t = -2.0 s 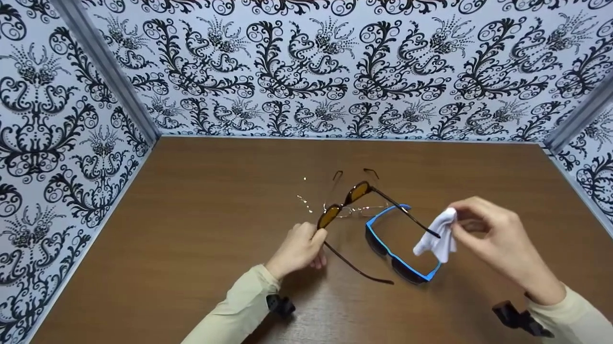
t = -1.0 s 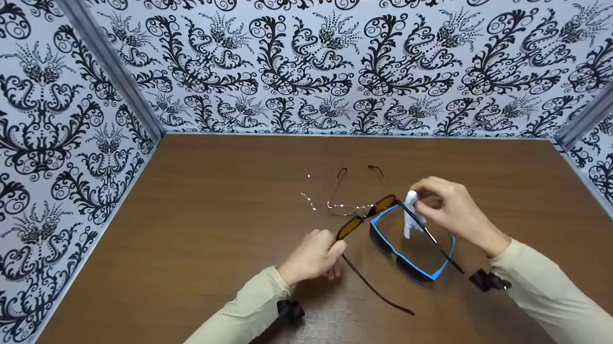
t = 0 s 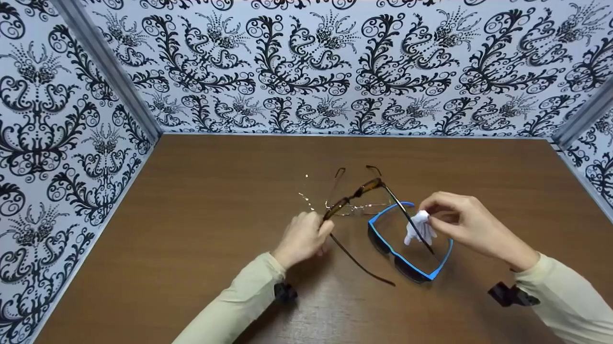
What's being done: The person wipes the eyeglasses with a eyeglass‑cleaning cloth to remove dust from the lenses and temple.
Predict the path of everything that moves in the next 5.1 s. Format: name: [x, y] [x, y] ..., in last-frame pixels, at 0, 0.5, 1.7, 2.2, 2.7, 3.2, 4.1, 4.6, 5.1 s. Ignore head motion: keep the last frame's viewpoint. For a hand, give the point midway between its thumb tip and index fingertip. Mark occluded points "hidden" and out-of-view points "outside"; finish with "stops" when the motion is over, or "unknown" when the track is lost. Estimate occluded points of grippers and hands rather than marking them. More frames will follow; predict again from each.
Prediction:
dark-framed glasses with amber lenses: [352, 197] [338, 189] [352, 208] [361, 219] [355, 209] [337, 195] [332, 191] [345, 194] [356, 200]
white cleaning cloth: [420, 227] [429, 236] [402, 221] [398, 224] [399, 229] [410, 235] [385, 249] [362, 250] [348, 235]
left hand: [329, 234] [319, 227] [328, 250] [334, 258] [331, 247] [320, 235] [327, 235] [336, 239] [345, 243]
right hand: [424, 219] [433, 225] [405, 209] [402, 211] [402, 218] [417, 223] [388, 242] [365, 243] [353, 233]

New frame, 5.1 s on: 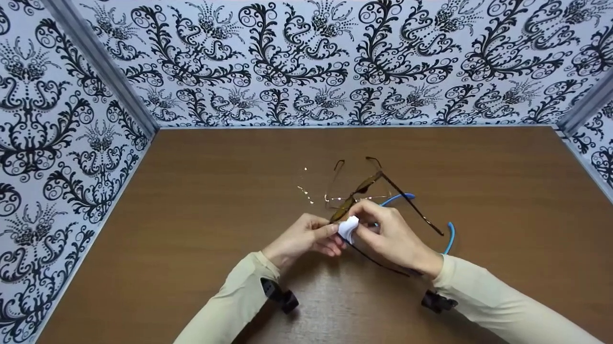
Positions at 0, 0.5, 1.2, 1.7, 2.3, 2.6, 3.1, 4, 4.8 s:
dark-framed glasses with amber lenses: [355, 193] [355, 191] [330, 176] [317, 167] [323, 172] [329, 176] [335, 174] [320, 173] [286, 165]
white cleaning cloth: [348, 229] [355, 237] [382, 247] [389, 245] [372, 243] [358, 239] [341, 231] [367, 229] [411, 205]
left hand: [345, 237] [342, 234] [319, 218] [310, 210] [320, 216] [331, 223] [346, 225] [329, 220] [296, 208]
right hand: [353, 226] [360, 236] [389, 241] [400, 237] [383, 237] [370, 234] [349, 231] [382, 225] [429, 204]

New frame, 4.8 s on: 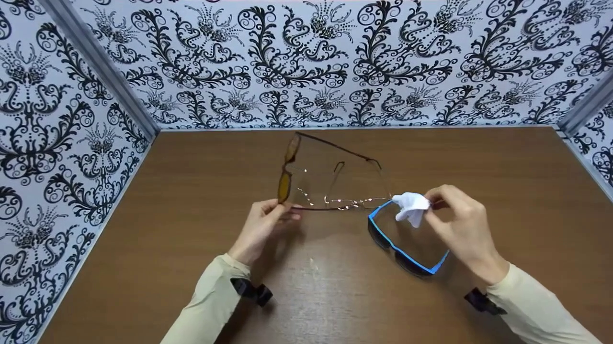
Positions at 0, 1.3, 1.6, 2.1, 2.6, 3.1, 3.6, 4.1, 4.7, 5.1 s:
dark-framed glasses with amber lenses: [285, 167] [266, 161] [274, 172] [283, 201] [276, 200] stops
white cleaning cloth: [411, 207] [425, 205] [427, 208] [427, 209] [428, 210] [419, 201] [410, 200] [418, 196] [423, 196] [425, 198]
left hand: [296, 210] [244, 191] [252, 193] [255, 209] [250, 207] [249, 208] [284, 202] [325, 203] [326, 209] [327, 210]
right hand: [429, 206] [445, 201] [447, 205] [448, 205] [448, 206] [437, 195] [428, 192] [435, 188] [441, 188] [443, 190]

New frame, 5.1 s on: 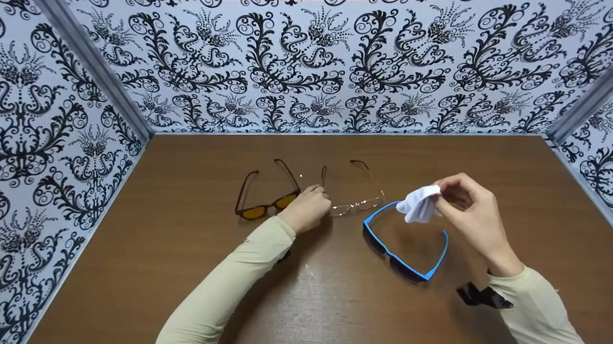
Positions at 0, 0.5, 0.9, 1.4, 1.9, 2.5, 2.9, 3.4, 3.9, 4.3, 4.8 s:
thin metal-framed clear eyeglasses: [352, 204] [353, 199] [362, 188] [373, 190] [381, 182] [381, 183] [374, 180] [375, 180] [379, 187] [383, 191] [374, 191]
white cleaning cloth: [420, 204] [420, 205] [415, 207] [390, 211] [375, 206] [372, 202] [374, 207] [364, 213] [362, 215] [379, 208] [382, 217]
left hand: [322, 215] [323, 212] [328, 210] [350, 217] [361, 219] [364, 220] [363, 217] [363, 216] [365, 222] [367, 229] [360, 226]
right hand: [437, 196] [437, 197] [432, 199] [398, 200] [377, 201] [377, 197] [379, 201] [371, 210] [368, 214] [381, 204] [388, 214]

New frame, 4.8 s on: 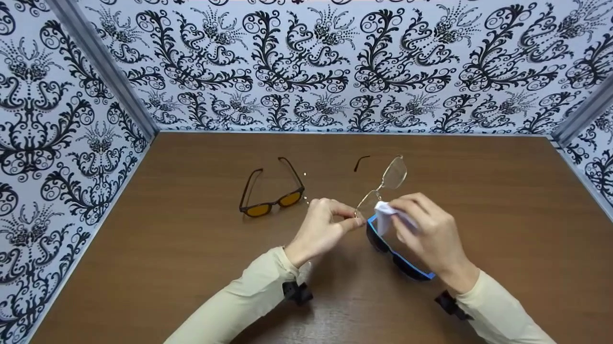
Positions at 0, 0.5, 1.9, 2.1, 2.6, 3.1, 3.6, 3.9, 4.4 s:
thin metal-framed clear eyeglasses: [379, 189] [383, 196] [384, 203] [388, 206] [379, 204] [382, 205] [382, 206] [375, 204] [380, 197]
white cleaning cloth: [387, 216] [415, 202] [409, 203] [416, 194] [408, 207] [393, 218] [406, 197] [391, 214] [387, 228]
left hand: [364, 224] [364, 232] [365, 235] [366, 238] [360, 234] stops
right hand: [393, 213] [423, 194] [411, 195] [415, 188] [410, 198] [398, 210] [409, 196] [396, 213] [400, 223]

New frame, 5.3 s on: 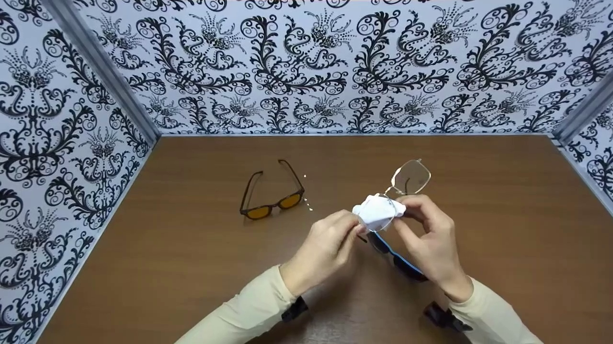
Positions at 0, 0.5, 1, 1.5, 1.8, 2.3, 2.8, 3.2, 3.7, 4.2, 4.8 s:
thin metal-framed clear eyeglasses: [390, 190] [383, 189] [378, 188] [380, 187] [375, 191] [376, 195] [377, 199] [376, 204] [381, 209] stops
white cleaning cloth: [377, 211] [371, 212] [368, 208] [369, 214] [359, 206] [356, 207] [357, 209] [352, 220] [351, 224] [350, 218] [354, 219]
left hand: [366, 232] [354, 228] [353, 226] [353, 232] [356, 235] [357, 236] [355, 238] [357, 240] [361, 239] stops
right hand: [396, 217] [387, 215] [381, 217] [375, 204] [363, 209] [366, 212] [367, 214] [363, 224] stops

